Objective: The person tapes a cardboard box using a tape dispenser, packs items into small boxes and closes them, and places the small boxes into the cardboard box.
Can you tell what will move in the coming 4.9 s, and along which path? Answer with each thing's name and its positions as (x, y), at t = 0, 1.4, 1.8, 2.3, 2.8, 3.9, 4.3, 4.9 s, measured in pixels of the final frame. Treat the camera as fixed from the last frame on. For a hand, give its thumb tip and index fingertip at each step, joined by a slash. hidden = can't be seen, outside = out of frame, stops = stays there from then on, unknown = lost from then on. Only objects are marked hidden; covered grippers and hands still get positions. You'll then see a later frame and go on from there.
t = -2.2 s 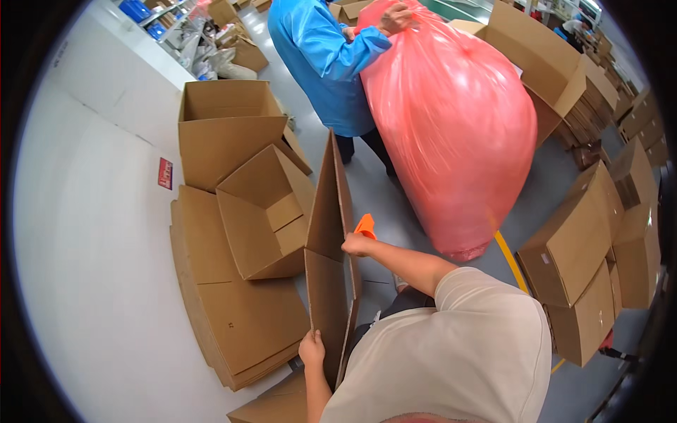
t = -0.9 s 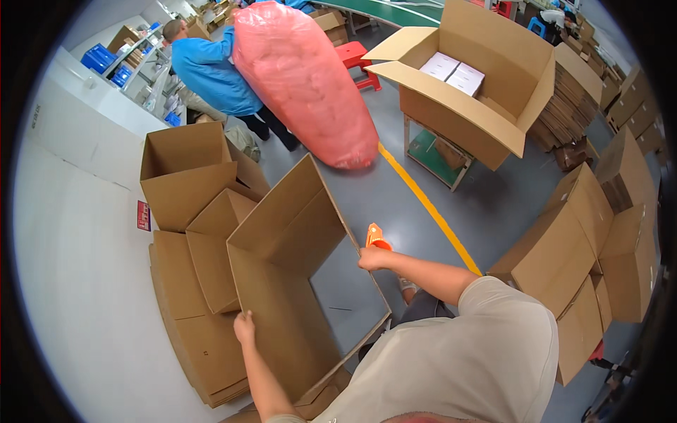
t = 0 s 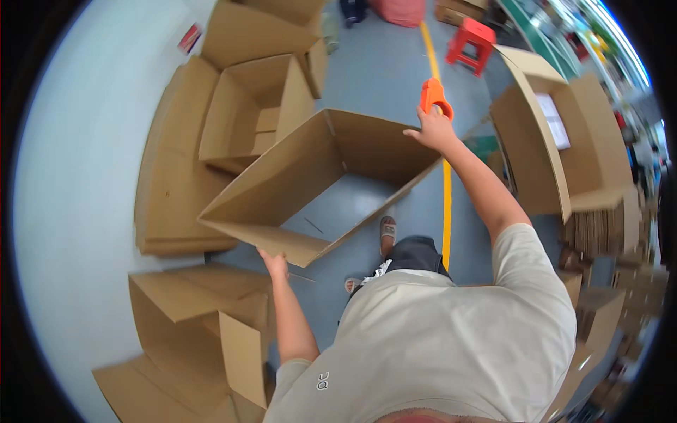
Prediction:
large brown cardboard box: (323, 185) (326, 182) (344, 191) (345, 201) (338, 191) (316, 217) (319, 221) (303, 221)
orange tape dispenser: (435, 100) (389, 147) (393, 158) (408, 182) (351, 144) (407, 197) (309, 190) (299, 218)
left hand: (283, 251)/(260, 241) (256, 141)/(243, 132) (304, 155)/(304, 156) (327, 211)/(318, 199) (313, 219)/(302, 210) (258, 230)/(247, 227) (259, 234)/(252, 232) (259, 221)/(245, 223)
right hand: (409, 130)/(423, 121) (398, 165)/(390, 162) (413, 170)/(401, 175) (419, 204)/(401, 200) (359, 162)/(346, 158) (386, 202)/(393, 202) (318, 190)/(309, 169) (304, 221)/(292, 210)

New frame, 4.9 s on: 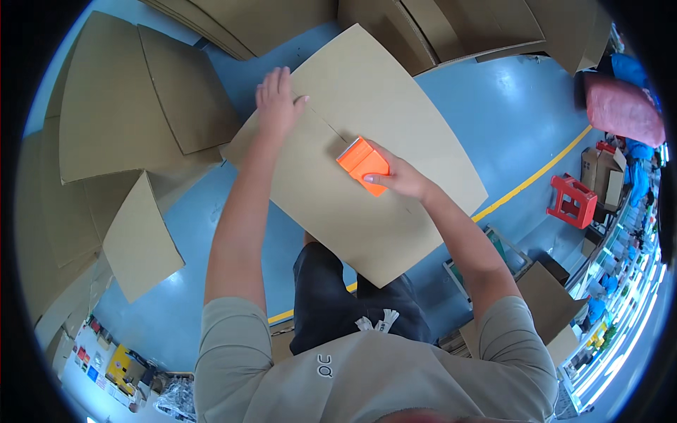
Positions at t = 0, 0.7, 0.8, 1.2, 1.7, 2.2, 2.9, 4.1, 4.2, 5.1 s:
large brown cardboard box: (354, 159) (354, 157) (354, 157) (354, 157) (359, 151) (367, 155) (366, 173) (376, 157) (377, 150) (368, 159)
orange tape dispenser: (364, 165) (367, 169) (366, 167) (387, 182) (375, 173) (379, 173) (431, 247) (423, 251) (427, 255) (335, 314)
left hand: (308, 95)/(288, 74) (352, 143)/(355, 150) (350, 142)/(352, 147) (263, 48)/(264, 55) (279, 69)/(279, 73) (284, 52)/(271, 54) (330, 81)/(302, 61) (401, 244)/(404, 228) (409, 241)/(412, 226) (512, 186)/(507, 184)
right hand: (367, 181)/(365, 141) (370, 185)/(366, 144) (369, 184)/(366, 143) (385, 194)/(388, 156) (371, 177)/(379, 147) (376, 178)/(386, 150) (431, 255)/(437, 228) (417, 262)/(423, 251) (418, 262)/(431, 249) (332, 315)/(352, 307)

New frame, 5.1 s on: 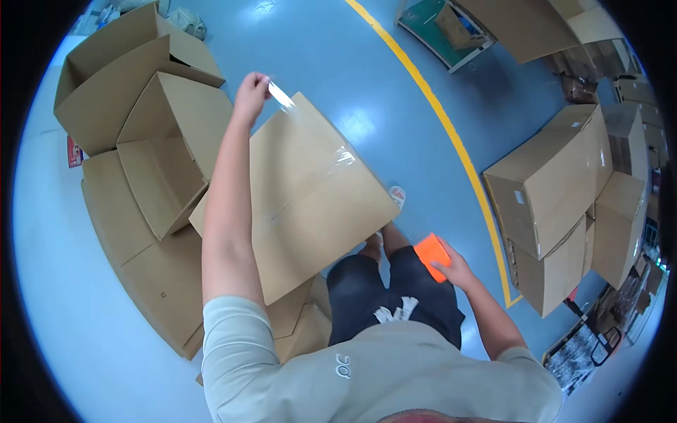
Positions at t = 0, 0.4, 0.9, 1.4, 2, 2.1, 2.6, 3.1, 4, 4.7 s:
large brown cardboard box: (301, 196) (301, 196) (313, 203) (316, 204) (273, 206) (281, 198) (303, 167) (336, 174) stops
orange tape dispenser: (434, 257) (421, 245) (397, 233) (400, 224) (395, 205) (403, 199) (443, 123) (382, 261) (457, 249) (430, 233)
left hand: (271, 81)/(273, 86) (285, 81)/(283, 84) (299, 92)/(290, 93) (306, 105)/(302, 102) (366, 185)/(367, 170) (325, 186)/(318, 172) (301, 253)/(290, 251) (343, 234)/(357, 226) (240, 201)/(244, 205) (264, 198)/(267, 200)
right hand: (431, 262)/(435, 234) (421, 249)/(427, 228) (396, 228)/(407, 219) (398, 210)/(395, 211) (374, 208)/(380, 208) (374, 207)/(384, 205) (416, 127)/(428, 123) (394, 273)/(375, 227) (460, 253)/(456, 228) (426, 231)/(429, 219)

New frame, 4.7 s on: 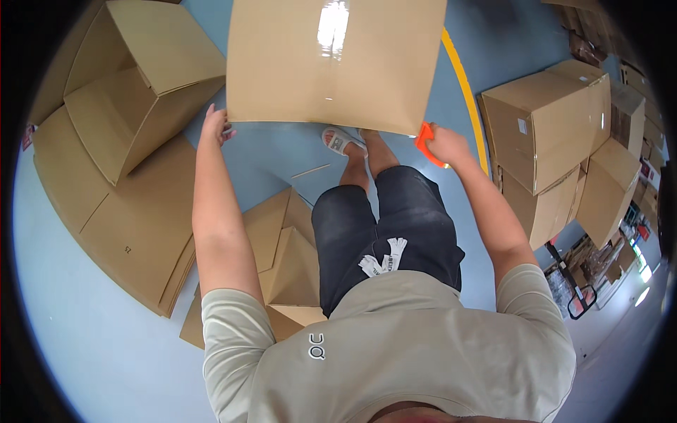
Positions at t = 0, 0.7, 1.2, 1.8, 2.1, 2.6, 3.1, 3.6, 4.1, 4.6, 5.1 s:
large brown cardboard box: (333, 53) (319, 58) (325, 49) (317, 33) (313, 14) outside outside hidden hidden (52, 182) hidden
orange tape dispenser: (431, 144) (425, 124) (404, 157) (384, 145) (405, 159) hidden hidden hidden hidden hidden hidden
left hand: (223, 111)/(226, 112) (237, 131)/(223, 125) (226, 127)/(221, 130) (291, 101)/(276, 104) (340, 100)/(316, 105) (294, 104)/(303, 105) (287, 177)/(292, 153) (264, 402)/(244, 358) (182, 348)/(174, 312) (123, 226)/(129, 202) unknown
right hand: (426, 141)/(428, 128) (416, 135)/(416, 130) (401, 138)/(399, 143) (400, 120)/(382, 131) (399, 129)/(393, 142) outside outside unknown

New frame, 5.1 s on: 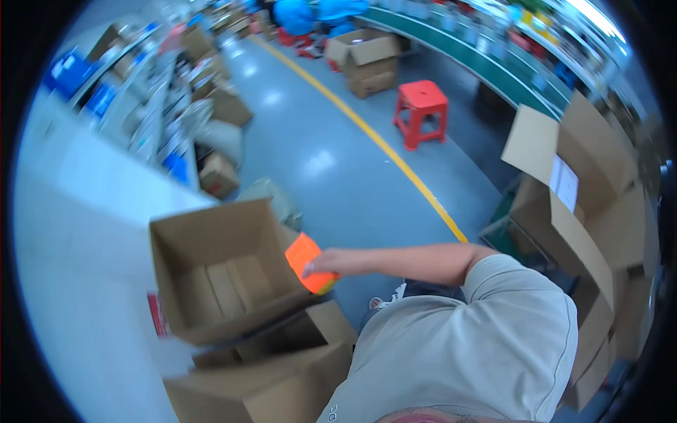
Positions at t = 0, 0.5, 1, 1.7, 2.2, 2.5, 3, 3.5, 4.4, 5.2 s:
orange tape dispenser: (310, 262) outside (502, 2) (558, 131) (558, 120) stops
small white box: hidden hidden hidden (547, 87) (547, 86) (545, 85) (509, 66) (510, 65) (515, 57) (541, 78)
left hand: (275, 351)/(284, 346) (309, 193)/(309, 202) (354, 127)/(346, 134) (491, 72)/(490, 72) (547, 85)/(553, 84) (542, 79)/(546, 80) (494, 55)/(500, 57) (500, 67)/(502, 63) (505, 69)/(511, 66) (514, 63)/(517, 62)
right hand: (308, 270)/(307, 280) (525, 40)/(478, 21) (486, 8)/(481, 17) (547, 129)/(549, 135) (513, 94)/(510, 96) (511, 89)/(507, 92) (519, 77)/(527, 78) (510, 74)/(515, 68) (512, 73)/(511, 65) (537, 99)/(548, 97)

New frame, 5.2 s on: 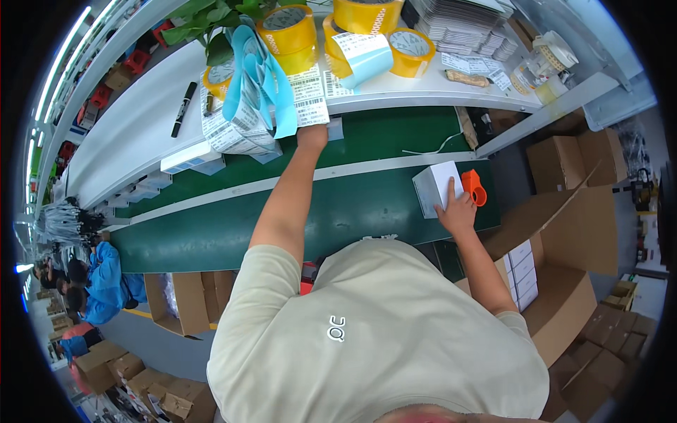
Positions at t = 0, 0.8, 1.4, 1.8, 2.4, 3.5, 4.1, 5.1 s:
small white box: (331, 129) (334, 172) (337, 166) (342, 165) (349, 175) (366, 174) (418, 185) (410, 182)
small white box: (267, 153) (267, 153) (267, 153) (267, 153) (267, 153) (267, 153) (313, 150) (322, 200)
left hand: (325, 129)/(325, 116) (322, 203)/(317, 186) (340, 186)/(334, 173) (340, 185)/(330, 172) (349, 200)/(344, 175) (308, 172)/(292, 155) (298, 168)/(301, 163) (294, 202)/(278, 192)
right hand: (437, 210)/(449, 180) (361, 180)/(355, 158) (356, 178)/(340, 163) (358, 174)/(345, 158) (365, 174)/(347, 154) (379, 198)/(374, 166) (399, 224)/(409, 197) (324, 197)/(321, 182)

